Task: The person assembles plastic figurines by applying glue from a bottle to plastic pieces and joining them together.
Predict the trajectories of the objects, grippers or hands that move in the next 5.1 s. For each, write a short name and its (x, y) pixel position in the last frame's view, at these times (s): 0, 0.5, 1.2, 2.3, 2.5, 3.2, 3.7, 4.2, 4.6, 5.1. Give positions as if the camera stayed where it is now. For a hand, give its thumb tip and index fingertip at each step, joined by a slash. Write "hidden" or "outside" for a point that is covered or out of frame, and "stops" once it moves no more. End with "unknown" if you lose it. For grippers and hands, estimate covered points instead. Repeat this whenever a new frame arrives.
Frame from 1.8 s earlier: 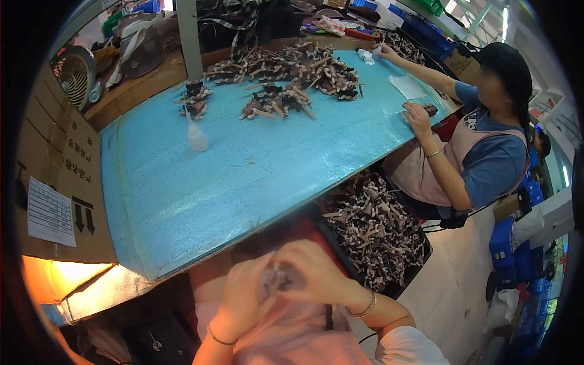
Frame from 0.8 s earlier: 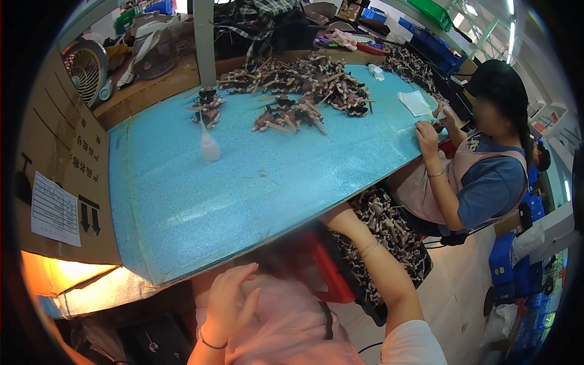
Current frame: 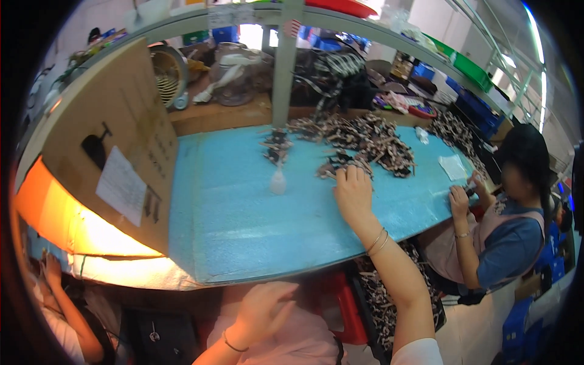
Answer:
translucent glue bottle: (277, 182) (277, 182) hidden (300, 326) (306, 328) (301, 332) (302, 331) (304, 330) (312, 326) (312, 325)
dark plastic figurine: (332, 170) (248, 261) (214, 260) (219, 288) (224, 291) (223, 290) (223, 289) (221, 291) stops
left hand: (287, 301)/(292, 285) (263, 267)/(239, 242) (215, 268)/(215, 250) (223, 294)/(211, 289) (224, 296)/(214, 294) (222, 296)/(213, 293) (220, 296)/(210, 294) (229, 299)/(207, 291) (231, 304)/(208, 290) (232, 304)/(209, 292)
right hand: (339, 187)/(343, 182) (266, 265)/(268, 261) (283, 182)/(287, 178) (312, 357)/(325, 306) (308, 358)/(321, 311) outside/(316, 319) (305, 364)/(321, 318) outside/(322, 316) (317, 359)/(330, 309) (318, 359)/(333, 308)

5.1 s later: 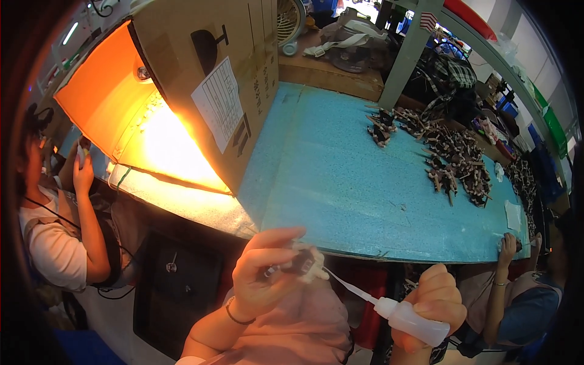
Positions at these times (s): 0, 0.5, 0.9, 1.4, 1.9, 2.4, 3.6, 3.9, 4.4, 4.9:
translucent glue bottle: (412, 322) (411, 319) (418, 320) (357, 167) (357, 156) stops
dark plastic figurine: (301, 262) (304, 262) (301, 260) (248, 248) (208, 261) (177, 274) (191, 264) (212, 258) (292, 254) (298, 265)
small beige plastic piece: hidden hidden hidden hidden hidden hidden hidden (239, 228) (309, 232) (305, 247)
left hand: (302, 273)/(289, 254) (297, 269)/(290, 255) (293, 269)/(285, 251) (249, 259)/(243, 233) (213, 267)/(208, 250) (179, 279)/(171, 265) (192, 270)/(189, 253) (207, 263)/(207, 244) (282, 265)/(287, 242) (287, 277)/(294, 257)
right hand: (393, 357)/(421, 309) (388, 357)/(420, 307) (395, 354)/(425, 302) (350, 171)/(362, 161) (294, 209)/(294, 189) (220, 137)/(227, 133) (184, 172)/(186, 169) (244, 223)/(242, 216) (319, 232)/(310, 220) (319, 249)/(315, 246)

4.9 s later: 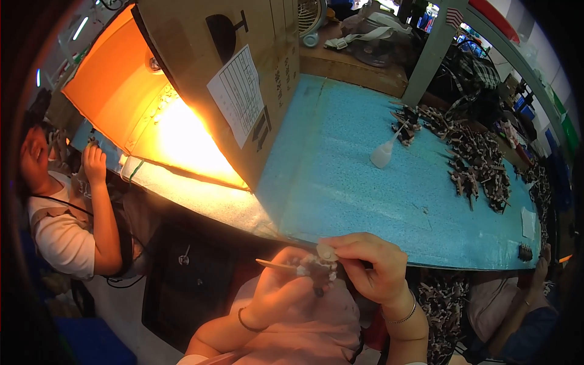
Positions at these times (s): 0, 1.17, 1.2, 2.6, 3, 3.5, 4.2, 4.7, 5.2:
dark plastic figurine: (317, 269) (301, 257) (300, 256) (328, 267) (337, 266) (346, 265) (341, 265) (346, 266) (337, 267)
small beige plastic piece: (326, 251) (314, 245) (313, 243) hidden hidden hidden hidden hidden hidden
left hand: (305, 282)/(313, 260) (308, 265)/(298, 243) (308, 265)/(297, 243) (345, 296)/(323, 248) (344, 296)/(329, 253) (352, 301)/(337, 258) (341, 296)/(334, 263) (346, 301)/(335, 262) (339, 298)/(329, 263)
right hand: (340, 254)/(337, 251) (328, 265)/(329, 251) (326, 267)/(328, 251) (329, 295)/(342, 239) (331, 292)/(346, 237) (346, 287)/(360, 238) (352, 285)/(358, 239) (355, 285)/(363, 239) (350, 282)/(357, 241)

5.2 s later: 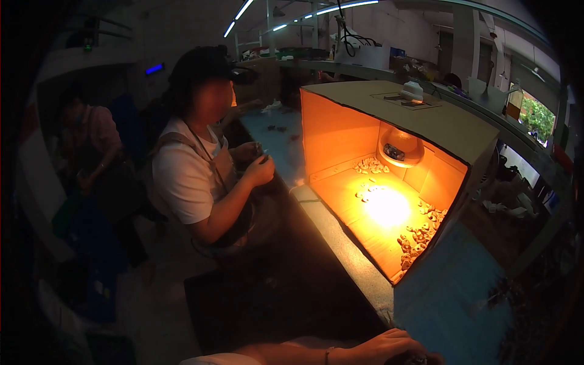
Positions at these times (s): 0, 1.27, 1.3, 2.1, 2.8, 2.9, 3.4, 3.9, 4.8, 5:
translucent glue bottle: (478, 308) (478, 308) (478, 308) (478, 308) (478, 308) (478, 308) (478, 308) (478, 308) (466, 293) (466, 294)
dark plastic figurine: (415, 360) outside outside hidden hidden hidden hidden hidden hidden hidden
dark plastic figurine: hidden hidden hidden (509, 353) (509, 353) (510, 354) (508, 357) (464, 350) (437, 317) (432, 317)
left hand: outside/(423, 351) outside outside outside (427, 343)/(437, 338) (425, 343)/(434, 338) (422, 343)/(432, 340) (430, 353)/(441, 345) (432, 317)/(443, 312) (427, 317)/(438, 311)
right hand: outside/(430, 353) outside outside unknown

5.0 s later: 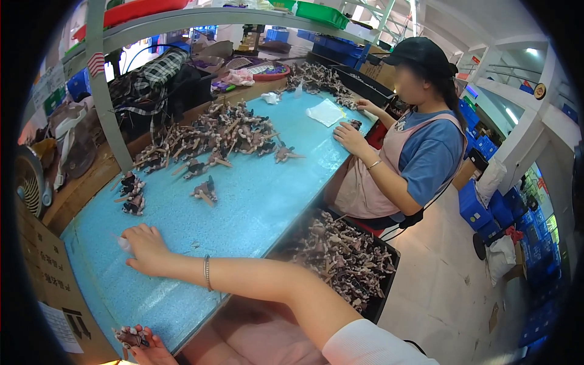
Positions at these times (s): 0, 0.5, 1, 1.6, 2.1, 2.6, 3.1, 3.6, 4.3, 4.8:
translucent glue bottle: (126, 245) (159, 270) (214, 258) (211, 263) (223, 362) (220, 362) outside outside outside outside
dark plastic figurine: (133, 339) (147, 339) (152, 335) (158, 341) (171, 344) (171, 345) (171, 347) (168, 349) (168, 354) (170, 357)
left hand: (134, 350)/(125, 332) (149, 342)/(144, 331) (156, 339)/(140, 323) (166, 343)/(146, 333) (182, 345)/(162, 351) (183, 347)/(163, 354) (178, 349)/(162, 357) (179, 348)/(155, 355) (182, 357)/(155, 356) (185, 358)/(158, 359)
right hand: (132, 261)/(127, 238) (164, 288)/(159, 264) (218, 257)/(210, 251) (213, 263)/(205, 256) outside/(240, 334) outside/(232, 343) outside/(240, 347) outside/(242, 348) outside/(237, 341) outside/(240, 331)

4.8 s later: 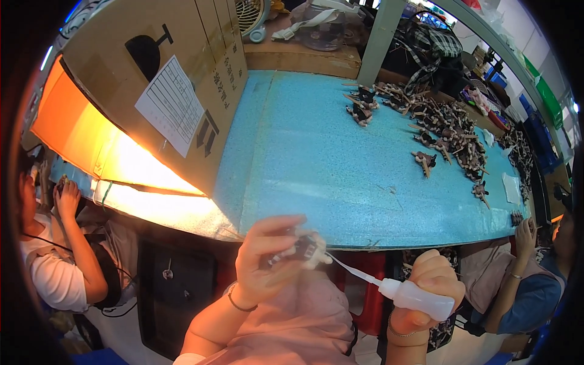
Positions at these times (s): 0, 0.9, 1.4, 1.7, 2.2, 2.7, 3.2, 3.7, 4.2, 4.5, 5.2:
translucent glue bottle: (417, 299) (411, 223) (360, 149) (355, 148) (346, 146) stops
dark plastic figurine: (303, 249) (294, 248) (240, 275) (190, 274) (169, 282) (178, 274) (176, 270) (269, 267) (308, 277) (307, 266) (299, 264)
small beige plastic piece: hidden hidden hidden hidden hidden hidden hidden (273, 254) (312, 263) (312, 259) (310, 248)
left hand: (306, 260)/(292, 240) (296, 258)/(286, 236) (246, 291)/(236, 263) (185, 286)/(188, 264) (162, 288)/(165, 271) (171, 278)/(177, 264) (170, 275)/(174, 258) (257, 283)/(266, 257) (296, 288)/(302, 265) (306, 284)/(295, 258) (305, 269)/(294, 253)
right hand: (406, 337)/(424, 285) (418, 238)/(421, 222) (355, 154)/(365, 143) (217, 237)/(209, 217) (205, 163)/(212, 160) (195, 163)/(202, 157) (175, 211)/(171, 205) (289, 255)/(280, 243) (329, 268)/(321, 262) (335, 271)/(335, 264) (325, 276)/(326, 260)

